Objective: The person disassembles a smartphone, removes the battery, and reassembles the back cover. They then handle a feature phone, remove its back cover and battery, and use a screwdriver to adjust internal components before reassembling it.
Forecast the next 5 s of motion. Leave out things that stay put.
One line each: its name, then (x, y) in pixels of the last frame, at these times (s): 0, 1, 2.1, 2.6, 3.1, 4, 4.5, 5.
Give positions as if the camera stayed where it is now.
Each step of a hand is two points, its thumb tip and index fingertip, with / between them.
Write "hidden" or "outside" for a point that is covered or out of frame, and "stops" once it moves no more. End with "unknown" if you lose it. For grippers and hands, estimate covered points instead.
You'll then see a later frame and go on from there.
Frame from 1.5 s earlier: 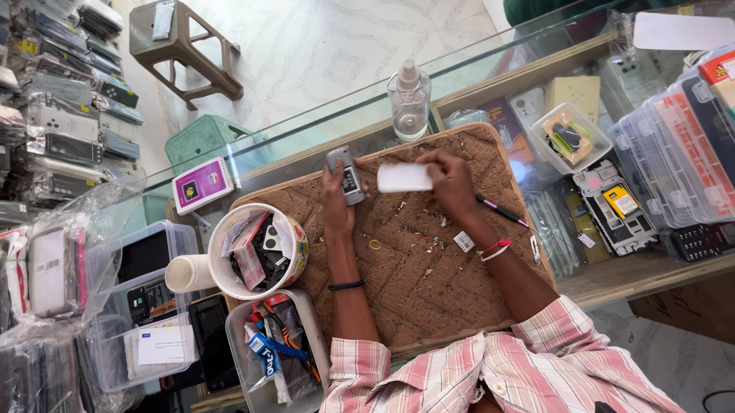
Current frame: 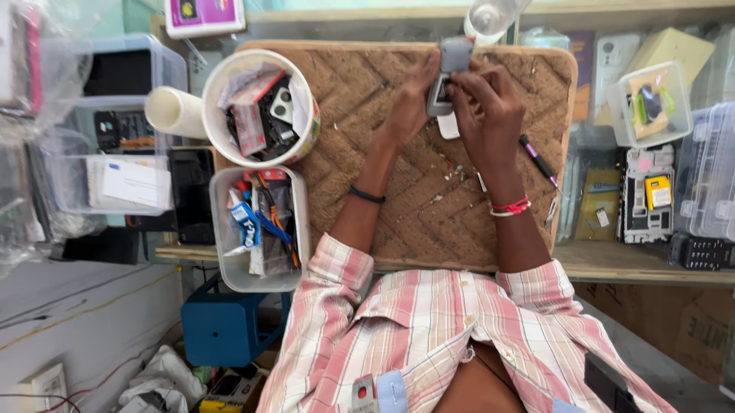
grey feature phone: (449, 76) (426, 79) (432, 76) (430, 70) (430, 77) (381, 70) (374, 74) (380, 92)
black-and-white phone battery: (446, 89) (427, 84) (431, 84) (429, 76) (441, 75) (420, 144) (418, 167) (418, 167)
left hand: (432, 58)/(467, 44) (414, 49)/(433, 28) (405, 51)/(444, 28) (415, 54)/(432, 33) (426, 61)/(437, 32) (356, 49)/(395, 40) (345, 53)/(404, 60) (355, 70)/(385, 89)
right hand: (450, 88)/(455, 76) (432, 107)/(425, 92) (428, 113)/(427, 104) (422, 103)/(426, 93) (453, 87)/(453, 73) (410, 145)/(412, 144) (452, 124)/(462, 117) (532, 165)/(541, 158)

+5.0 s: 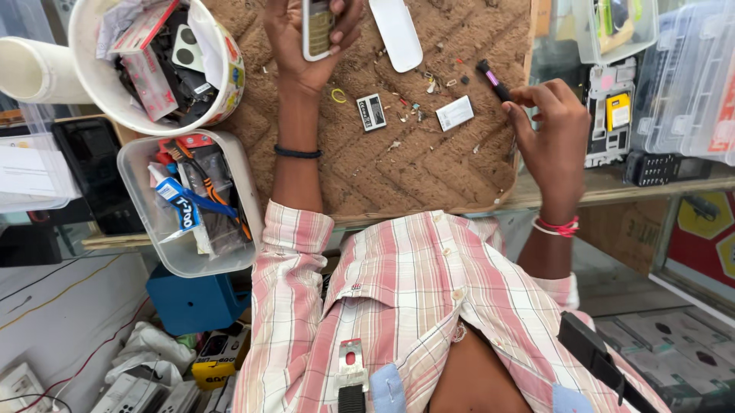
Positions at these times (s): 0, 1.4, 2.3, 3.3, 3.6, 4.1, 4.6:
grey feature phone: (317, 21) (372, 14) (424, 29) (420, 29) (415, 30) stops
purple and black screwdriver: (497, 86) (486, 59) (523, 7) outside (486, 2) (485, 0) outside
left hand: outside/(323, 14) outside outside outside outside stops
right hand: (507, 105)/(517, 95) (466, 49)/(469, 54) (503, 0)/outside outside (475, 2)/outside outside outside

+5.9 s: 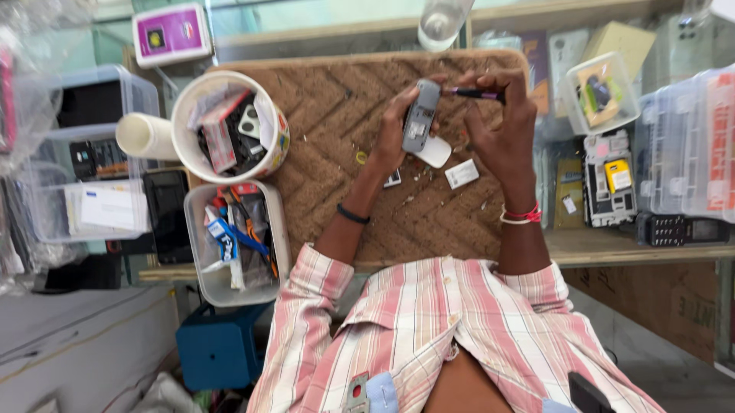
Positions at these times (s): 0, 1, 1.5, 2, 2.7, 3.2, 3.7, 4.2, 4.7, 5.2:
grey feature phone: (420, 116) (421, 122) (420, 123) (390, 107) (407, 118) (406, 123) (415, 129) (410, 126) (413, 127) (422, 128)
purple and black screwdriver: (477, 93) (481, 100) (485, 100) (484, 105) (468, 114) (481, 107) (466, 109) (459, 115) (454, 107) (469, 103)
left hand: (413, 90)/(441, 79) (413, 97)/(442, 87) (412, 97)/(443, 82) (401, 88)/(412, 79) (428, 134)/(427, 111) (416, 95)/(437, 97) (411, 93)/(447, 96) (405, 87)/(440, 93) (414, 88)/(437, 91) (420, 91)/(441, 91)
right hand: (468, 99)/(487, 85) (470, 96)/(490, 83) (476, 94)/(499, 86) (477, 97)/(495, 88) (460, 110)/(472, 91) (475, 98)/(493, 87) (457, 103)/(476, 92) (444, 115)/(455, 108) (440, 110)/(465, 102) (449, 100)/(479, 93)

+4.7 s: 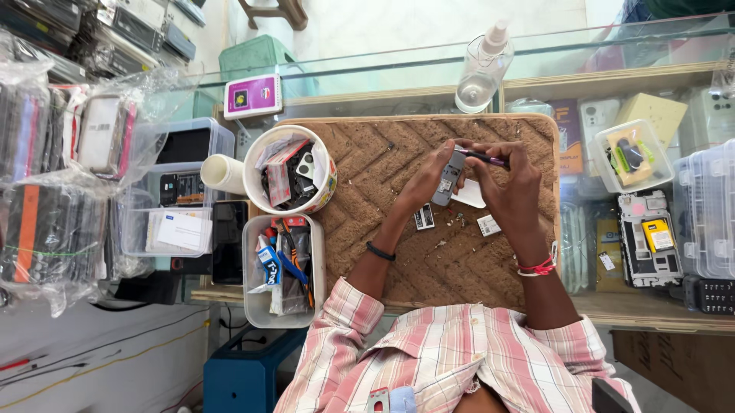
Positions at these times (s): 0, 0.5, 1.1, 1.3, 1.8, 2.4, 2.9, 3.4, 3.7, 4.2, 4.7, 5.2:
purple and black screwdriver: (483, 158) (497, 156) (491, 156) (496, 156) (489, 155) (489, 156) (493, 154) (495, 155) (501, 155) (513, 157) (532, 153) (496, 166)
left hand: (450, 142)/(472, 146) (454, 145)/(474, 146) (451, 143)/(472, 142) (451, 144)/(472, 141) (449, 142)/(469, 133) (447, 143)/(460, 126) (444, 142)/(463, 124) (444, 141)/(459, 121) (448, 143)/(466, 125) (462, 150)/(463, 134) (458, 181)/(472, 163) (428, 136)/(461, 129)
right hand: (471, 161)/(494, 155) (480, 152)/(506, 147) (480, 160)/(501, 150) (482, 154)/(507, 147) (479, 159)/(500, 147) (478, 157)/(502, 146) (478, 161)/(502, 147) (483, 158)/(507, 147) (495, 155)/(517, 145) (504, 153)/(529, 145) (526, 149)/(551, 144) (490, 164)/(513, 153)

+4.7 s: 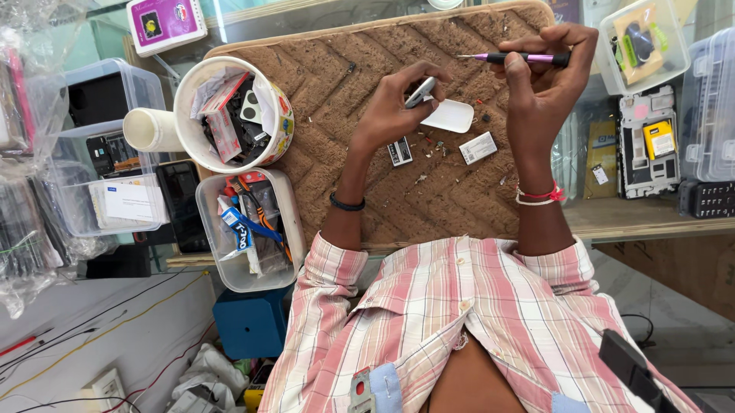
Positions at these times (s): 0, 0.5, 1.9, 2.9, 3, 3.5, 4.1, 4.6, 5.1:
grey feature phone: (420, 93) (406, 87) (412, 85) (418, 83) (417, 81) (416, 84) stops
purple and black screwdriver: (520, 57) (475, 82) (451, 83) (468, 75) (464, 76) (467, 80) (461, 84) (471, 82) (490, 75)
left hand: (431, 102)/(446, 77) (387, 48)/(429, 32) (390, 43)/(429, 19) (393, 52)/(421, 14) (395, 54)/(417, 12) (401, 57)/(409, 14) (401, 66)/(410, 18) (410, 67)/(416, 18) (412, 60)/(426, 24)
right hand: (513, 52)/(545, 42) (468, 79)/(496, 61) (438, 85)/(464, 74) (450, 76)/(473, 62) (451, 83)/(471, 66) (449, 84)/(473, 66) (448, 91)/(473, 75) (459, 86)/(483, 70) (478, 77)/(512, 61)

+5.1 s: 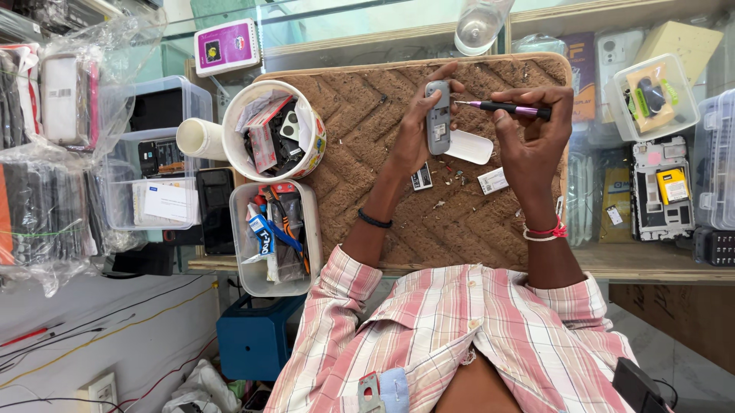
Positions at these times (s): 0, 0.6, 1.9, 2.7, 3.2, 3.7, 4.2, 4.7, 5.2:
grey feature phone: (438, 117) (432, 121) (425, 122) (438, 114) (464, 104) (468, 103) (465, 104) (471, 105) (471, 104)
purple and black screwdriver: (509, 108) (525, 105) (542, 128) (528, 121) stops
left hand: (438, 94)/(453, 64) (463, 110)/(462, 84) (404, 83)/(454, 73) (414, 97)/(445, 74) (450, 103)/(450, 77) (446, 102)/(450, 88) (443, 100)/(449, 89) (449, 105)/(453, 93) (444, 97)/(451, 93)
right hand: (498, 110)/(529, 98) (513, 103)/(543, 97) (543, 124)/(561, 92) (429, 147)/(446, 103) (463, 127)/(466, 80) (453, 127)/(481, 68) stops

